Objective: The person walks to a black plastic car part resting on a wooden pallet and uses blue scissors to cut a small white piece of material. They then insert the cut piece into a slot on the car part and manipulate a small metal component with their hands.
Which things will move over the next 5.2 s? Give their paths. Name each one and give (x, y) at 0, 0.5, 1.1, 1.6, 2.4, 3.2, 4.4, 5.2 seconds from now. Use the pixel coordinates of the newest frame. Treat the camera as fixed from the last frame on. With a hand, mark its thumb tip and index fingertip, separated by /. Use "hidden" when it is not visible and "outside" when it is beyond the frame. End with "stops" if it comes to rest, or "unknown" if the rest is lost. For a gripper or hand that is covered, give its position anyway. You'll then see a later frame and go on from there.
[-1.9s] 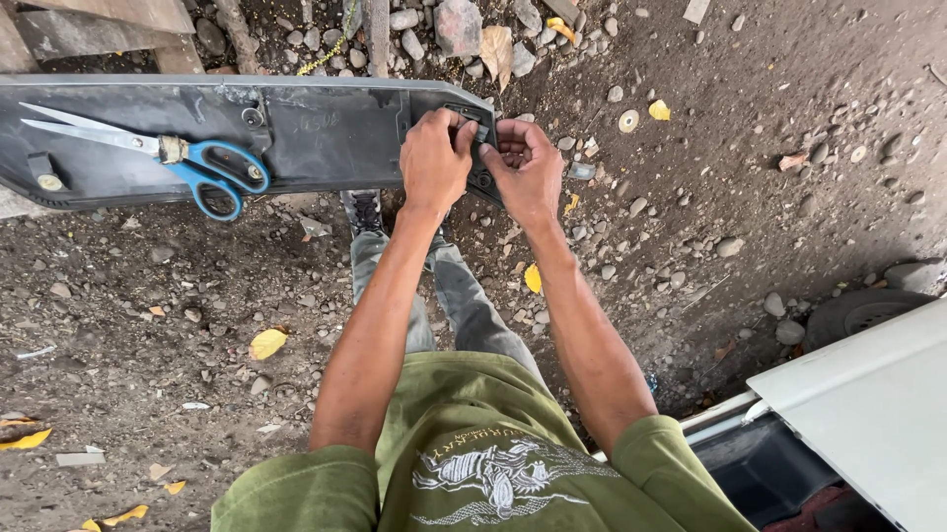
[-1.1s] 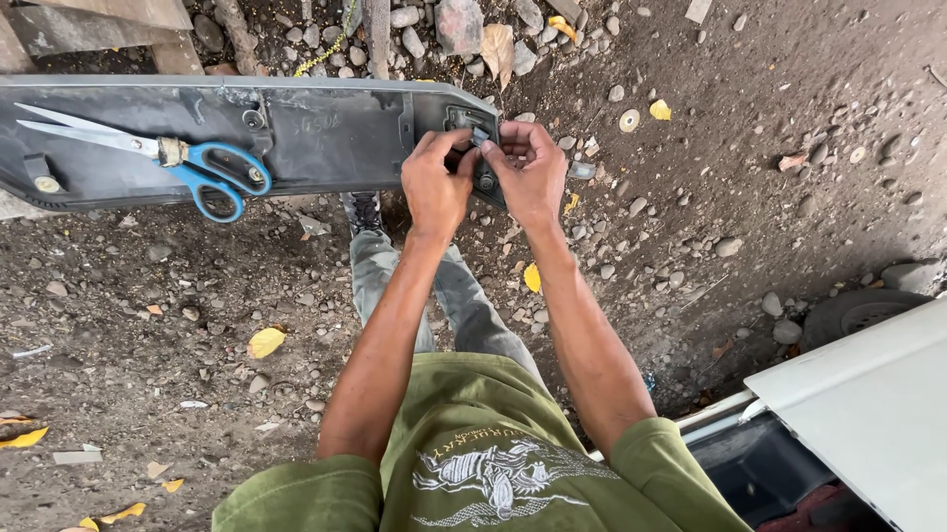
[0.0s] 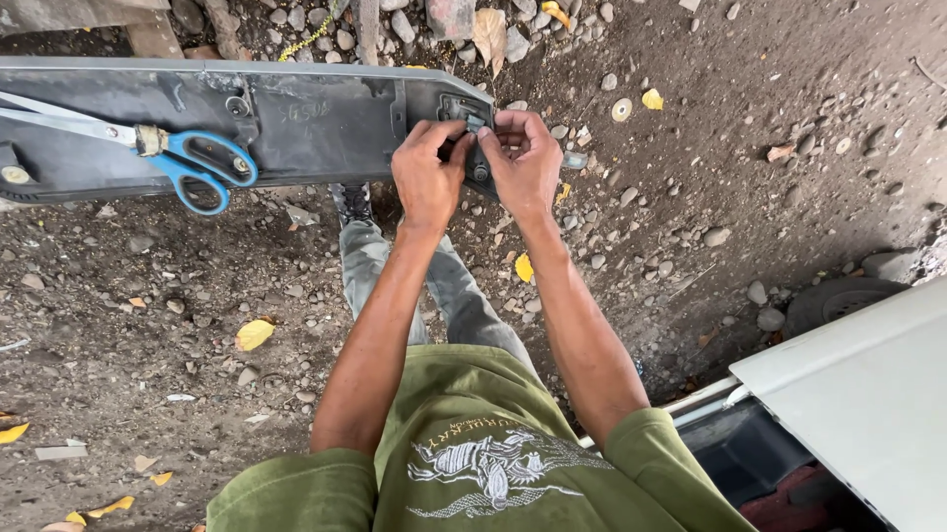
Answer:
left hand: (468, 138)/(460, 124) (468, 140)/(459, 127) (463, 142)/(458, 128) (465, 138)/(458, 125) (463, 149)/(459, 124) (465, 177)/(465, 125) outside (41, 209)/outside

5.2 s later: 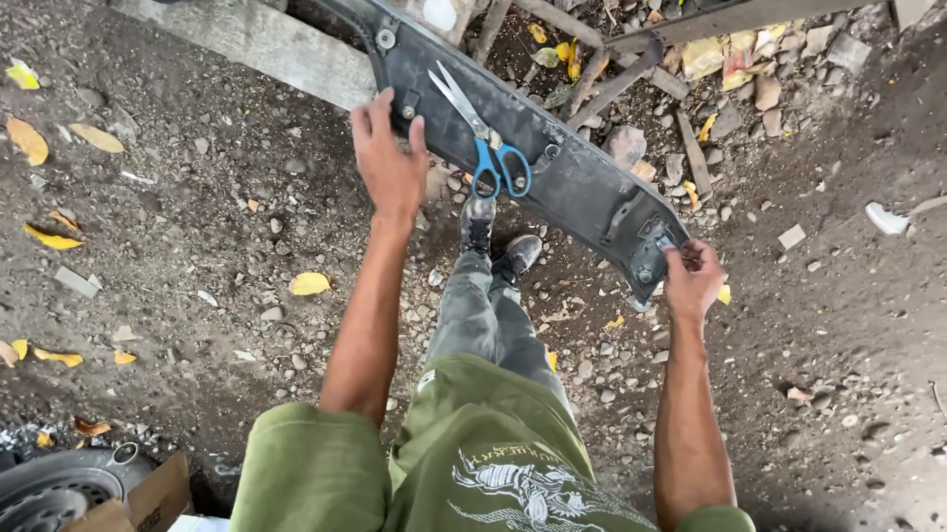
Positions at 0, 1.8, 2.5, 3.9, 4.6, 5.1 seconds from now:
small round metal clip with white washers: (664, 242) (673, 244) (672, 252) (674, 253) (692, 313) outside
right hand: (668, 247)/(679, 242) (675, 249)/(684, 243) (676, 258)/(683, 245) (674, 272)/(690, 248) (698, 331)/(722, 308) outside

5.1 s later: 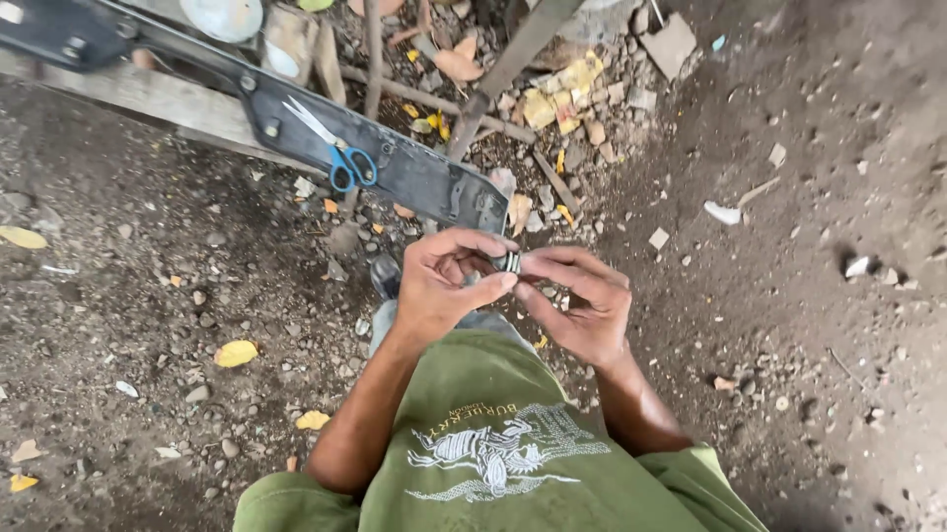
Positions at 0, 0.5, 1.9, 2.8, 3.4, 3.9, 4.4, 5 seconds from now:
small round metal clip with white washers: (511, 263) (421, 277) (340, 318) (327, 306) (334, 330) (337, 337) (322, 339) (330, 341)
left hand: (504, 280)/(498, 250) (408, 305)/(393, 281) (313, 361)/(287, 333) (320, 356)/(280, 308) (327, 361)/(298, 328) (331, 369)/(305, 332) (318, 371)/(291, 333) (323, 371)/(299, 335)
right hand: (521, 284)/(527, 262) (451, 288)/(449, 274) (384, 297)/(364, 276) (369, 275)/(347, 259) (374, 311)/(358, 289) (380, 319)/(364, 306) (368, 328)/(352, 308) (372, 332)/(360, 312)

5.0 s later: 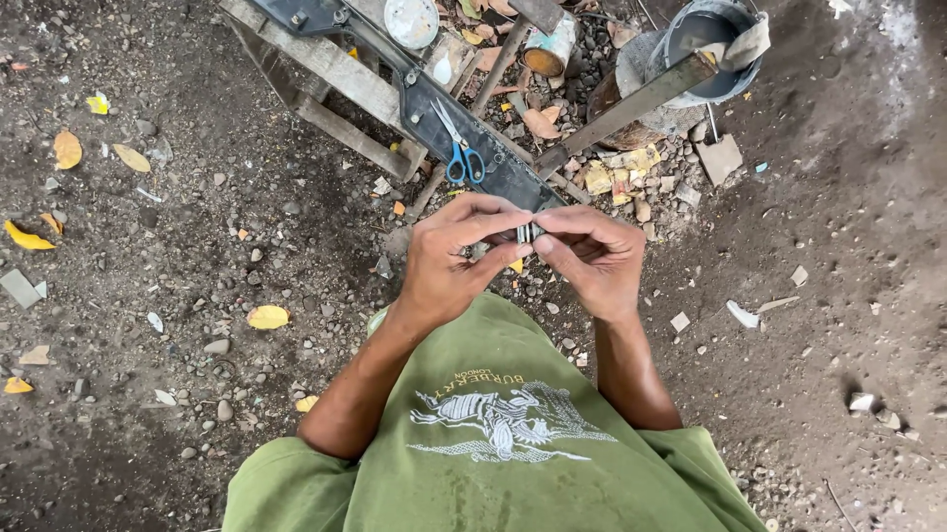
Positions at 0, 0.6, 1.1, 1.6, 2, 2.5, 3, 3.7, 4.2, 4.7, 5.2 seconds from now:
small round metal clip with white washers: (527, 233) (608, 150) (538, 208) (517, 211) (520, 209) (521, 205) (521, 202) (523, 201) (529, 199) (522, 192) (493, 178)
left hand: (523, 249)/(526, 212) (597, 180)/(614, 145) (533, 229)/(538, 189) (512, 230)/(516, 191) (511, 232)/(512, 189) (510, 227)/(514, 183) (502, 209)/(512, 181) (503, 201)/(518, 181) (508, 199)/(524, 180) (500, 192)/(514, 172) (471, 176)/(491, 162)
right hand: (545, 244)/(549, 221) (627, 172)/(633, 147) (563, 215)/(568, 192) (537, 224)/(541, 201) (540, 220)/(542, 198) (546, 212)/(546, 190) (544, 202)/(543, 181) (542, 205)/(541, 183) (546, 202)/(546, 180) (534, 204)/(538, 173) (513, 182)/(510, 155)

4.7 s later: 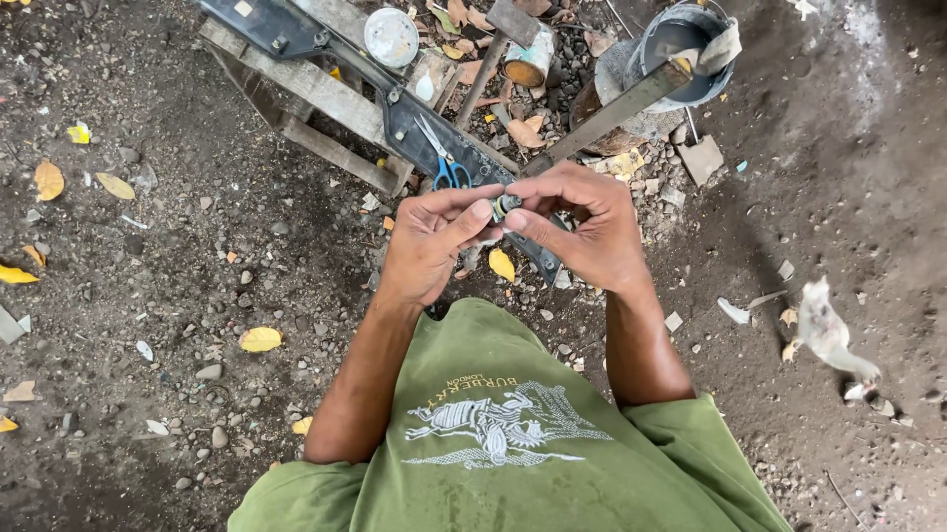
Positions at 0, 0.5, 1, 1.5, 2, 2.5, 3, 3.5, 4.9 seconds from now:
small round metal clip with white washers: (502, 208) (472, 197) (468, 191) (469, 191) (466, 197) (479, 196) (474, 193) (474, 193) (482, 212)
left hand: (481, 209)/(494, 188) (451, 195)/(471, 180) (446, 190)/(469, 182) (446, 193)/(468, 182) (444, 199)/(468, 189) (458, 195)/(478, 187) (454, 193)/(475, 184) (454, 195)/(474, 184) (462, 206)/(481, 196)
right hand: (514, 220)/(515, 190) (492, 200)/(487, 175) (484, 185)/(482, 173) (478, 184)/(478, 177) (479, 190)/(476, 186) (491, 191)/(486, 184) (488, 192)/(483, 181) (486, 189)/(481, 181) (497, 219)/(494, 203)

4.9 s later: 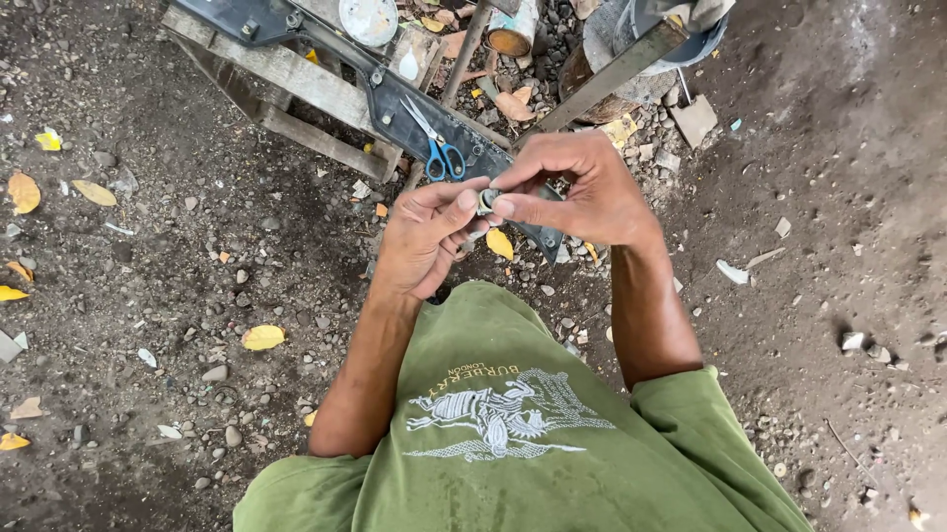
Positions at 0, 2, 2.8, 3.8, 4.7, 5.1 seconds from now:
small round metal clip with white washers: (487, 201) (430, 208) (483, 232) (479, 213) (476, 202) (476, 196)
left hand: (465, 195)/(483, 183) (419, 226)/(412, 207) (464, 240)/(471, 224) (458, 216)/(473, 204) (454, 205)/(470, 195) (455, 200)/(473, 190)
right hand: (504, 208)/(499, 192) (740, 254)/(756, 227) (497, 245)/(498, 224) (493, 214)/(481, 190) (490, 203)/(477, 177) (491, 198)/(479, 175)

